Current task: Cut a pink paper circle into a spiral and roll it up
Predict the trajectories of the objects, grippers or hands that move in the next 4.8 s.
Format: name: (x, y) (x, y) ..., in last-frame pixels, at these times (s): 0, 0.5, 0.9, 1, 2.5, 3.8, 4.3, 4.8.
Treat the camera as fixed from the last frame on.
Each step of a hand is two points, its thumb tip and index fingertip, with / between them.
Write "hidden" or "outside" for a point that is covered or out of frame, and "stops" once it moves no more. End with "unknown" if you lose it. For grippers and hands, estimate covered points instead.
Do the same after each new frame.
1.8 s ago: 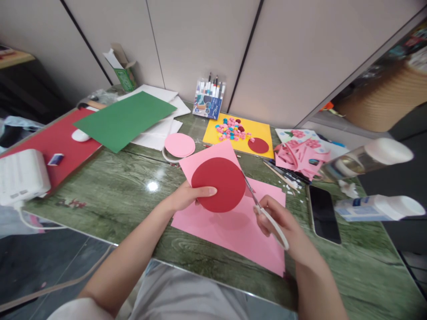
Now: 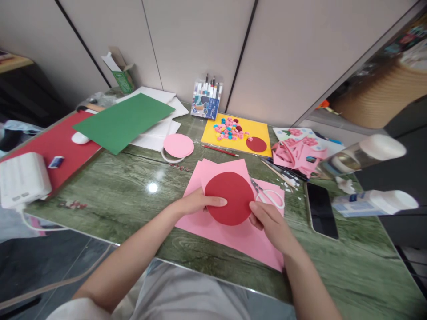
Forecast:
red paper circle stacked on pink paper: (230, 196) (235, 184) (235, 185) (235, 185) (234, 187) (222, 172) (229, 183) (237, 193)
white-handled scissors: (263, 193) (263, 193) (263, 193) (263, 193) (263, 193) (262, 192) (274, 190) (287, 192)
left hand: (228, 201)/(228, 196) (230, 189)/(217, 204) (230, 189)/(217, 205) (230, 189)/(218, 204) (233, 196)/(237, 191) (222, 181)/(215, 190) (228, 193)/(229, 190) (237, 204)/(238, 200)
right hand: (249, 202)/(256, 225) (251, 197)/(251, 217) (251, 196)/(252, 218) (251, 196)/(252, 218) (250, 200)/(251, 221) (267, 199)/(267, 194) (270, 194)/(269, 191) (267, 193)/(265, 201)

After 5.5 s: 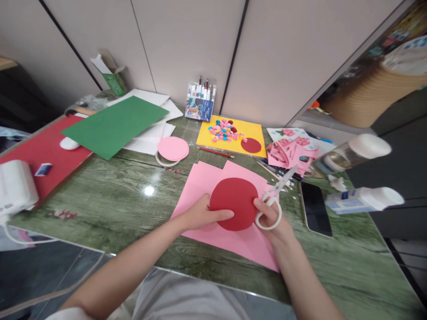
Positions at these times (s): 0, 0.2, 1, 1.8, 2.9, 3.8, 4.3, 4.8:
red paper circle stacked on pink paper: (234, 202) (234, 200) (234, 200) (235, 194) (211, 170) stops
white-handled scissors: (274, 196) (273, 195) (274, 195) (275, 194) (263, 201) (236, 209) stops
left hand: (234, 214)/(239, 206) (231, 208)/(233, 207) (221, 188)/(219, 195) (229, 200)/(232, 181) (213, 184)/(201, 156) (215, 185)/(202, 158) unknown
right hand: (251, 198)/(244, 197) (250, 198)/(250, 199) (250, 198)/(252, 201) (252, 193)/(254, 198) (249, 202)/(242, 212) (233, 209)/(222, 219) (232, 206)/(223, 219) (230, 207)/(225, 222)

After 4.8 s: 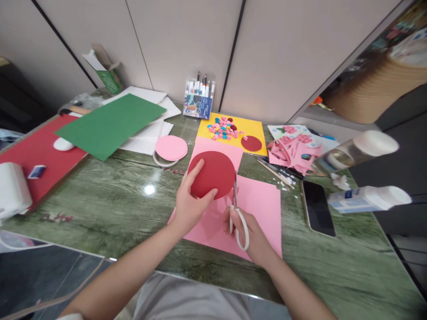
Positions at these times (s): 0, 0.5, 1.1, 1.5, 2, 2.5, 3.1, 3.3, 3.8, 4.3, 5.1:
white-handled scissors: (236, 210) (235, 210) (235, 209) (239, 207) (239, 206) (240, 206) (245, 206) stops
left hand: (214, 189)/(202, 160) (214, 189)/(202, 160) (213, 188)/(201, 158) (216, 190)/(207, 161) (214, 189)/(206, 159) (213, 188)/(206, 158) (215, 192)/(210, 160) (215, 192)/(210, 159) (212, 191)/(209, 159) (208, 191)/(208, 158) (208, 195)/(211, 162)
right hand: (231, 209)/(225, 225) (230, 208)/(225, 226) (230, 210)/(227, 228) (234, 206)/(231, 224) (234, 207)/(232, 225) (235, 207)/(235, 227) (239, 207)/(238, 226) (240, 207)/(239, 226) (239, 208)/(240, 228) (238, 209)/(242, 230) (241, 210)/(244, 231)

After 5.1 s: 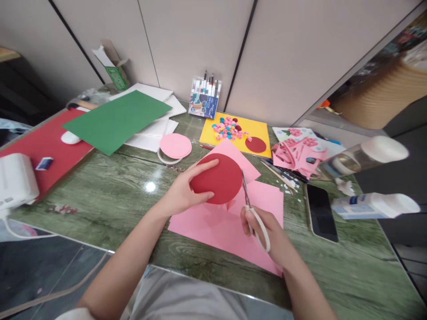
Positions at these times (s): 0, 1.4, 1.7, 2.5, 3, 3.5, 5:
red paper circle stacked on pink paper: (217, 178) (217, 183) (217, 183) (216, 187) (217, 189) (217, 191) (218, 197)
white-handled scissors: (250, 208) (254, 210) (253, 210) (256, 211) (256, 211) (259, 213) (258, 215)
left hand: (212, 194)/(216, 161) (208, 198)/(219, 167) (208, 198)/(219, 167) (208, 201)/(221, 171) (208, 202)/(222, 174) (206, 204)/(223, 175) (206, 208)/(227, 182)
right hand: (245, 210)/(247, 231) (247, 212)/(255, 234) (247, 212)/(256, 234) (252, 215)/(263, 237) (253, 216)/(264, 237) (253, 219)/(266, 238) (253, 220)/(264, 238)

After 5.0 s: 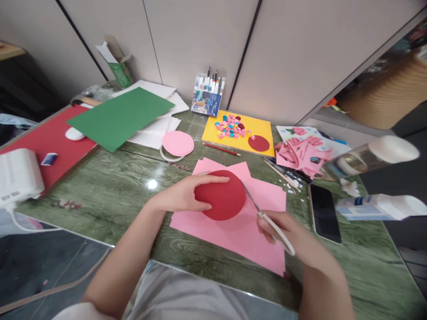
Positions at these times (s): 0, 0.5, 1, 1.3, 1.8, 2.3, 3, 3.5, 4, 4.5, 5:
red paper circle stacked on pink paper: (221, 195) (222, 198) (220, 199) (221, 203) (220, 205) (220, 206) (220, 211) (220, 215) (219, 218) (218, 219) (220, 216)
white-handled scissors: (261, 213) (260, 214) (260, 214) (260, 216) (260, 217) (262, 218) (261, 220) (261, 222) (259, 223) (258, 223) (259, 197)
left hand: (208, 206)/(230, 180) (208, 207)/(231, 182) (206, 209)/(231, 184) (207, 212)/(232, 188) (205, 213)/(232, 190) (205, 215)/(232, 192) (204, 218)/(233, 197) (203, 221)/(233, 201) (203, 224)/(233, 206) (202, 225)/(232, 207) (203, 224)/(232, 201)
right hand: (256, 219)/(266, 237) (255, 219)/(265, 237) (256, 221)/(268, 239) (256, 221)/(269, 239) (256, 222)/(270, 241) (258, 225)/(273, 242) (257, 226)/(271, 242) (257, 228)/(274, 243) (258, 229)/(271, 246) (255, 230)/(272, 243) (260, 201)/(261, 202)

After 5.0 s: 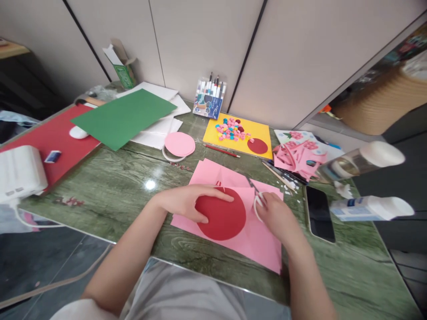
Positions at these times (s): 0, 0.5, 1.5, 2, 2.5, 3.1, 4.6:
red paper circle stacked on pink paper: (221, 213) (223, 236) (234, 195) (230, 189) (225, 183) (217, 173) (218, 175)
white-handled scissors: (258, 196) (263, 193) (263, 193) (263, 193) (262, 206) (270, 208) (255, 201)
left hand: (204, 221)/(233, 199) (208, 241)/(242, 228) (230, 201)/(237, 196) (229, 196)/(231, 184) (224, 189)/(223, 169) (218, 180)/(212, 157) (219, 182)/(215, 159)
right hand: (259, 201)/(260, 202) (242, 215)/(237, 216) (257, 196)/(254, 198) (269, 191)/(258, 193) (260, 204)/(263, 206) (276, 219)/(267, 218) (251, 207)/(254, 213)

